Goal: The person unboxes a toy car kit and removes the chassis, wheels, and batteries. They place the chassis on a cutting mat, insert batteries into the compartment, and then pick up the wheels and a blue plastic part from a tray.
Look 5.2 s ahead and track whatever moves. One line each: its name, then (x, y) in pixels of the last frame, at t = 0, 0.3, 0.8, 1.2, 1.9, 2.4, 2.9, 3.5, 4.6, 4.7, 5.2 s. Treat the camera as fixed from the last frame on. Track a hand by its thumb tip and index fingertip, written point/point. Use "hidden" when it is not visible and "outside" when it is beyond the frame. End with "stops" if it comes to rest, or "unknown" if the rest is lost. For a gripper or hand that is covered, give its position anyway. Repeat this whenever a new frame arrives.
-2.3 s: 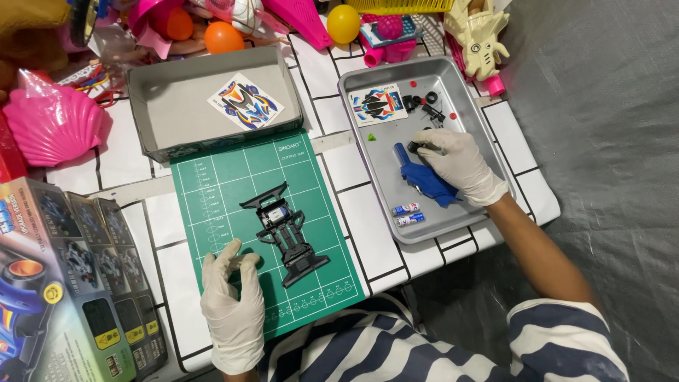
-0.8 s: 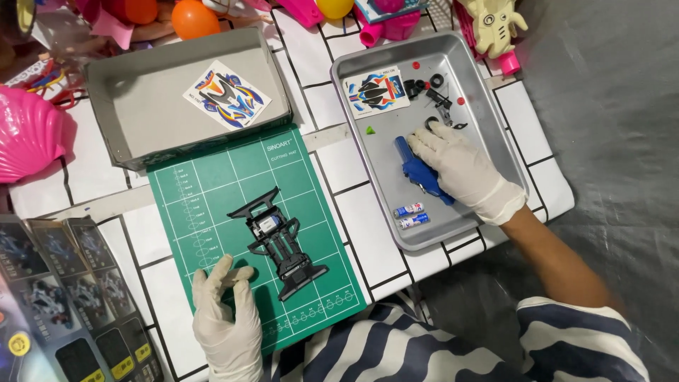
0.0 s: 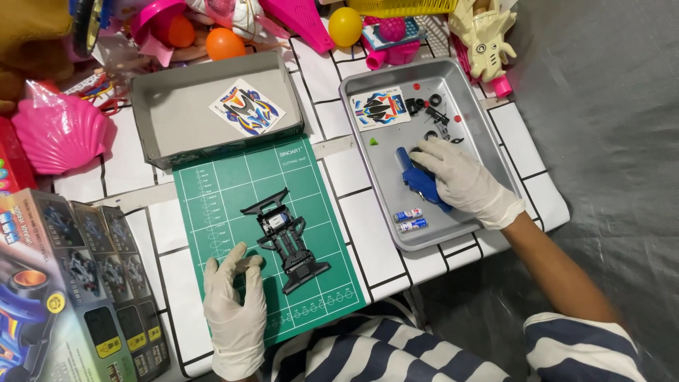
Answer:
black toy wheel: (431, 136) (431, 136) (431, 136) (431, 138) (431, 137) (432, 134) (420, 114) (427, 146) (412, 135) stops
black toy wheel: (416, 152) (415, 151) (415, 152) (423, 155) (438, 162) stops
right hand: (426, 167)/(412, 153) (427, 170)/(414, 153) (414, 177)/(413, 164) (450, 151)/(431, 148) (447, 147)/(431, 129) (433, 137)/(424, 132) (415, 123)/(413, 120) (432, 163)/(431, 167) (432, 125)/(419, 115) (432, 131)/(419, 119) (415, 136)/(407, 130)

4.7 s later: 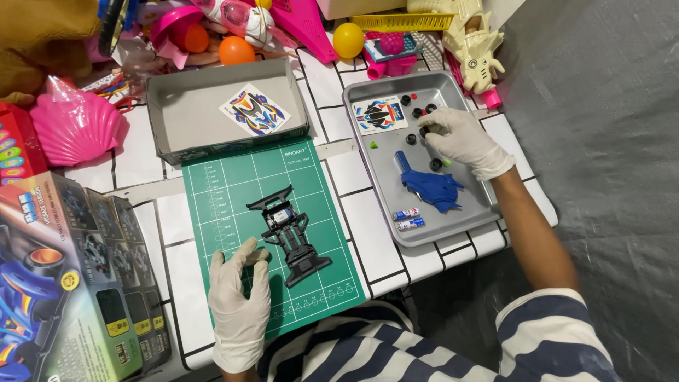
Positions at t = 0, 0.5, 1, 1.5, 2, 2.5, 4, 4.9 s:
black toy wheel: (411, 139) (411, 138) (410, 138) (410, 139) (407, 139) (412, 139) (441, 169) (457, 137)
right hand: (429, 135)/(417, 123) (413, 139)/(405, 134) (414, 138)/(405, 134) (413, 138)/(404, 133) (412, 142)/(405, 140) (413, 147)/(403, 136) (427, 172)/(430, 158) (440, 144)/(443, 133)

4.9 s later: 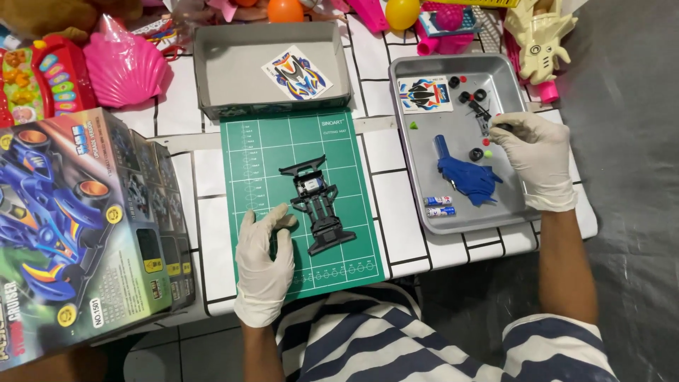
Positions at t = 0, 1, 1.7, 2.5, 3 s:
black toy wheel: (505, 127) (468, 140) stops
thin metal axle: hidden (490, 138) (490, 131) (488, 133) (495, 123)
right hand: (486, 132)/(491, 121) (493, 144)/(490, 139) (496, 138)/(489, 129) (489, 138)/(491, 131) (508, 131)/(498, 126)

